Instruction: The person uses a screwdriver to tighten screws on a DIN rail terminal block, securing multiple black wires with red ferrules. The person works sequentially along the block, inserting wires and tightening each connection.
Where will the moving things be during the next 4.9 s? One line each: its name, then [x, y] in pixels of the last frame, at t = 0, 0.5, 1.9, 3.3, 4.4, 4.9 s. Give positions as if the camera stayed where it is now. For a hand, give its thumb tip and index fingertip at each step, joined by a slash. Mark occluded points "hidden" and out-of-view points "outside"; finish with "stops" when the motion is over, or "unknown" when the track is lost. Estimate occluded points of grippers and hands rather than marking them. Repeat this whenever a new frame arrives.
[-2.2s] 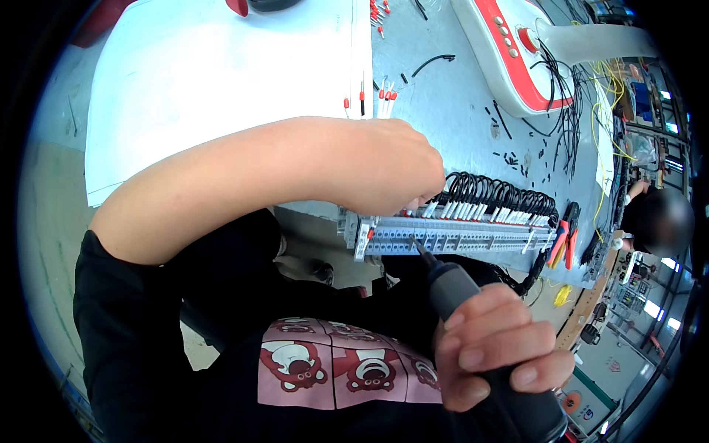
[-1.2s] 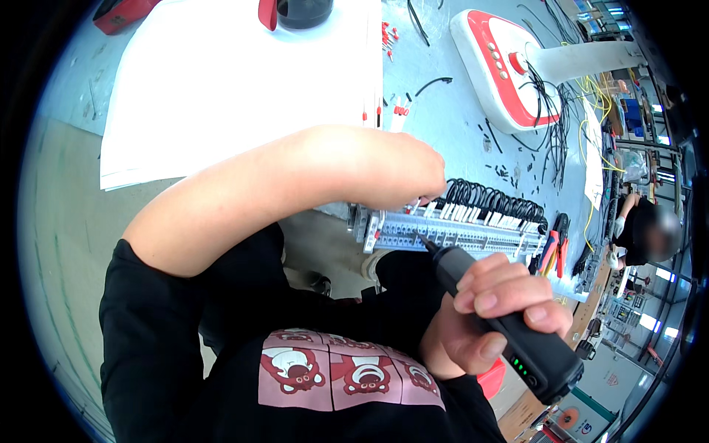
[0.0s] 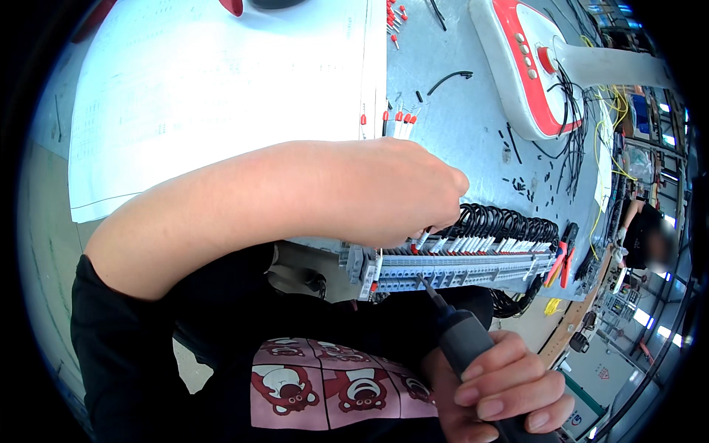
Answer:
black electric screwdriver: [487, 379] [480, 363] [481, 367] [479, 380] [471, 417] [476, 401]
black wire with red ferrule: [422, 238] [417, 242] [427, 246] [428, 256] [432, 259] [436, 254]
left hand: [409, 216]/[411, 217] [401, 216]/[396, 216] [408, 231]/[401, 232] [414, 243]/[407, 248] [416, 251]/[415, 251] [410, 238]/[413, 244]
right hand: outside/[548, 419] outside/[549, 416] outside/[551, 414] [473, 441]/[536, 416] [458, 428]/[509, 413] [468, 437]/[517, 412]

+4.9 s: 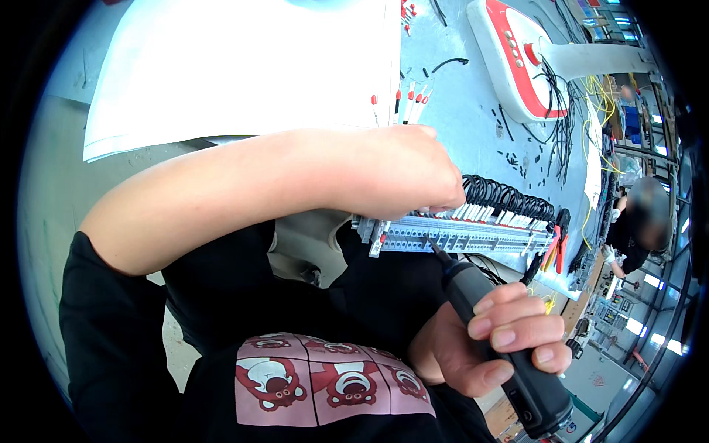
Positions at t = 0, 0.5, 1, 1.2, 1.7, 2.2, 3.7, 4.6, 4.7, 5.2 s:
black electric screwdriver: [504, 341] [500, 339] [497, 338] [495, 337] [497, 337] [500, 335] [503, 332] [514, 221] [511, 218] [501, 208]
left hand: [414, 196]/[418, 202] [415, 195]/[419, 202] [411, 192]/[416, 201] [411, 190]/[418, 200] [413, 194]/[420, 202] [415, 195]/[420, 203] [412, 192]/[416, 195] [409, 195]/[416, 193] [411, 195]/[418, 194] [411, 191]/[410, 185]
right hand: [504, 382]/[548, 354] [496, 350]/[551, 349] [481, 338]/[561, 338] [478, 335]/[556, 337] [478, 335]/[552, 338] [471, 340]/[545, 342] [472, 334]/[549, 332] [546, 212]/[545, 192] [544, 208]/[541, 187] [517, 188]/[520, 170]

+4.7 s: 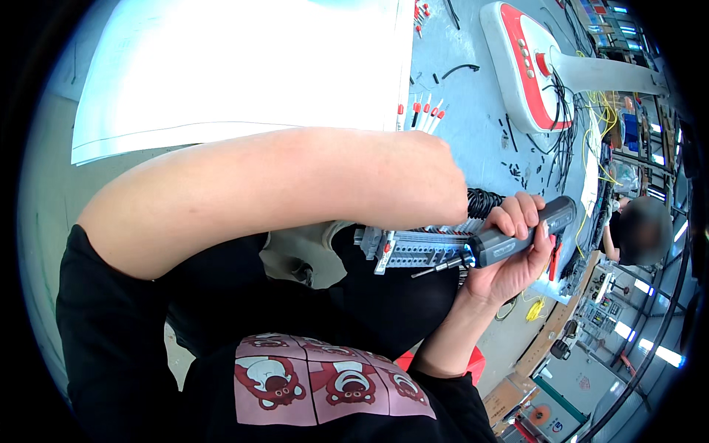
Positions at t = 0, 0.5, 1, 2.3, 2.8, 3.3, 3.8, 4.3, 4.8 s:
black electric screwdriver: [514, 235] [505, 225] [505, 222] [528, 353] [525, 350] [536, 340] [532, 349] [541, 335] [533, 347]
left hand: [416, 207]/[423, 206] [417, 203]/[416, 196] [416, 206]/[419, 206] [382, 225]/[423, 222] [384, 239]/[425, 227] [385, 246]/[432, 222] [403, 250]/[431, 223] stops
right hand: [548, 228]/[546, 207] [523, 207]/[527, 188] [516, 202]/[520, 185] [524, 336]/[572, 330] [517, 335]/[571, 322] [508, 313]/[568, 305] [499, 339]/[557, 310] [524, 343]/[572, 302] [509, 342]/[558, 313]

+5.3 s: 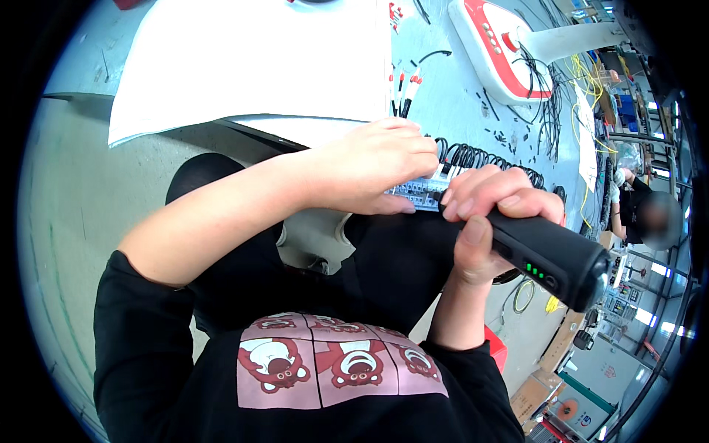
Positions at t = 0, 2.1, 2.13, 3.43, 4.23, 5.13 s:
black electric screwdriver: [523, 241] [542, 219] [542, 221] [533, 234] [524, 236] [510, 246]
black wire with red ferrule: hidden [402, 160] [402, 158] [413, 154] [403, 155] [420, 156]
left hand: [399, 200]/[424, 172] [393, 144]/[413, 144] [392, 144]/[413, 144] [390, 150]/[414, 144] [416, 152]/[418, 145] [426, 162]/[423, 152]
right hand: [451, 213]/[510, 206] [556, 216]/[576, 189] [554, 216]/[576, 192] [506, 216]/[566, 208] [528, 229]/[565, 202] [492, 241]/[550, 212]

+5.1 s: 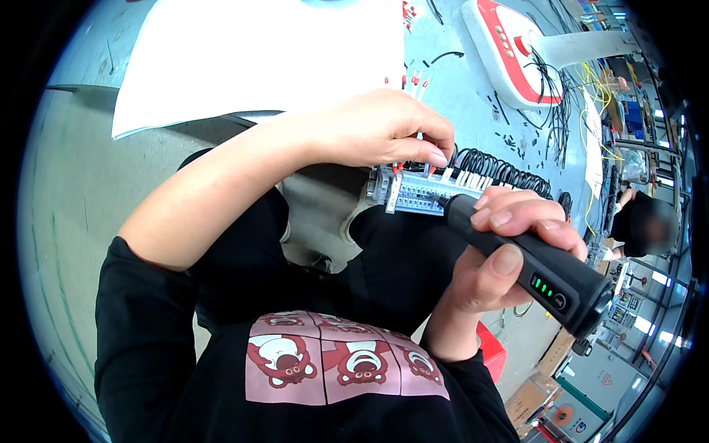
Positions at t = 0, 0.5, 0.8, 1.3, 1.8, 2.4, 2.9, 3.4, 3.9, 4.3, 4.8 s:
black electric screwdriver: [523, 258] [521, 248] [509, 249] [497, 252] [498, 248] [503, 244] [510, 243] [525, 255] [543, 246] [552, 291] [540, 282]
left hand: [439, 167]/[436, 156] [428, 161]/[433, 156] [404, 155]/[412, 148] [411, 170]/[405, 157] [414, 165]/[412, 156] [417, 169]/[413, 158] [416, 168]/[415, 161] [419, 160]/[424, 160] [416, 152]/[420, 153] [413, 155]/[420, 155] [416, 159]/[421, 155]
right hand: [507, 253]/[562, 225] [520, 291]/[566, 244] [527, 289]/[572, 270] [541, 307]/[584, 273] [536, 304]/[577, 267] [533, 294]/[578, 260] [497, 264]/[568, 263] [493, 265]/[568, 250] [514, 234]/[577, 211] [555, 295]/[599, 280] [527, 273]/[577, 265]

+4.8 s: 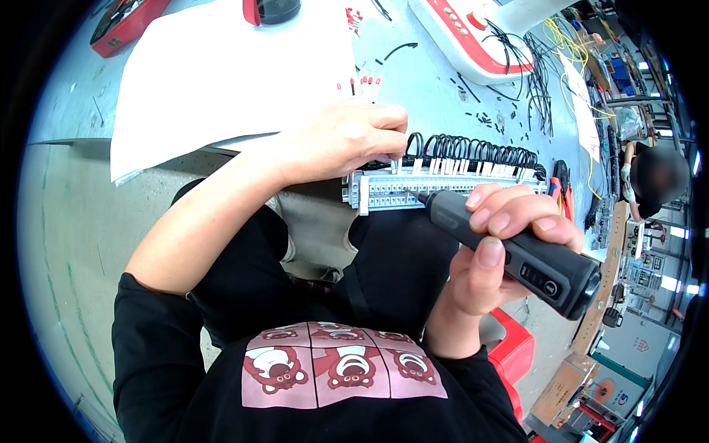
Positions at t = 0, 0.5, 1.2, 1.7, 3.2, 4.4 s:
black electric screwdriver: [510, 248] [507, 242] [492, 224] [489, 222] [489, 219] [483, 201]
left hand: [381, 155]/[384, 150] [383, 153]/[388, 149] [387, 151]/[385, 146] [390, 152]/[388, 147] [387, 141]/[405, 139] [390, 149]/[395, 150]
right hand: [488, 240]/[555, 222] [494, 238]/[563, 217] [478, 206]/[557, 193] [476, 211]/[556, 199] [479, 233]/[567, 198] [461, 193]/[546, 171]

